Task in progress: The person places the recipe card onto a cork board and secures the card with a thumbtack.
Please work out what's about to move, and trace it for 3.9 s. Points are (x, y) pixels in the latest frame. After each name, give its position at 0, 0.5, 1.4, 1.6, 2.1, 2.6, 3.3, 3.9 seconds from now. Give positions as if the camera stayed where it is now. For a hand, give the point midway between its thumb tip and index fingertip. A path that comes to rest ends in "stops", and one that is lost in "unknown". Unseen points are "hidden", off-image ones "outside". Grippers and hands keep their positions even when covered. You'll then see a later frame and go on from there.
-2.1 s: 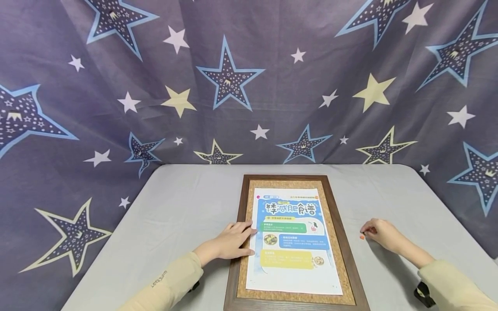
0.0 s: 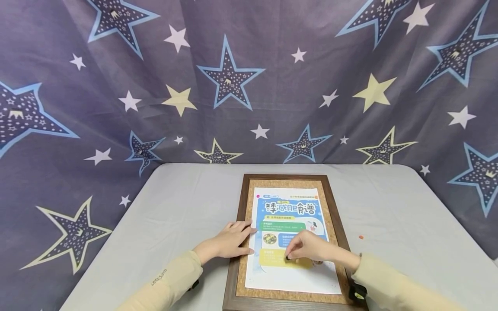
black thumbtack: (286, 258) (272, 266) (257, 275) (254, 278) (253, 282) stops
right hand: (282, 256) (268, 264) (253, 272) (251, 274) (249, 279) stops

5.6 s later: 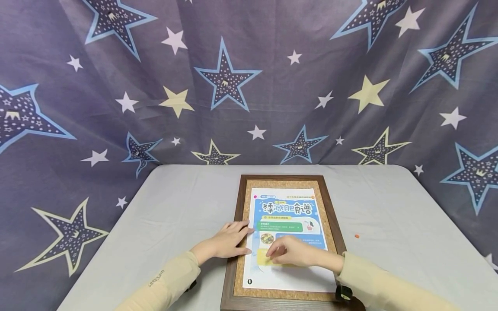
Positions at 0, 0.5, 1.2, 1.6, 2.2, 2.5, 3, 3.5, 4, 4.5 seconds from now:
right hand: (265, 259) (284, 248) (321, 238) (335, 237) (346, 235) (348, 235) (349, 236) (349, 236) (350, 237) (344, 238)

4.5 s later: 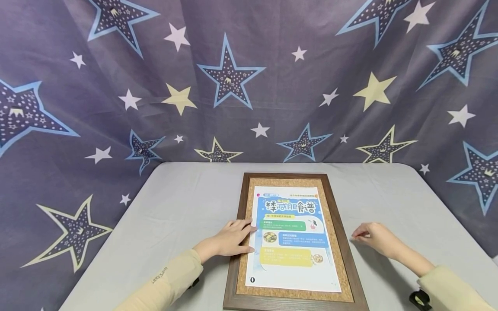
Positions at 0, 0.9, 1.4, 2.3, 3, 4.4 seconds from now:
orange thumbtack: (353, 238) (338, 256) (336, 270) (335, 281) (335, 285) (334, 285)
right hand: (348, 238) (331, 255) (330, 267) (330, 279) (329, 283) (328, 283)

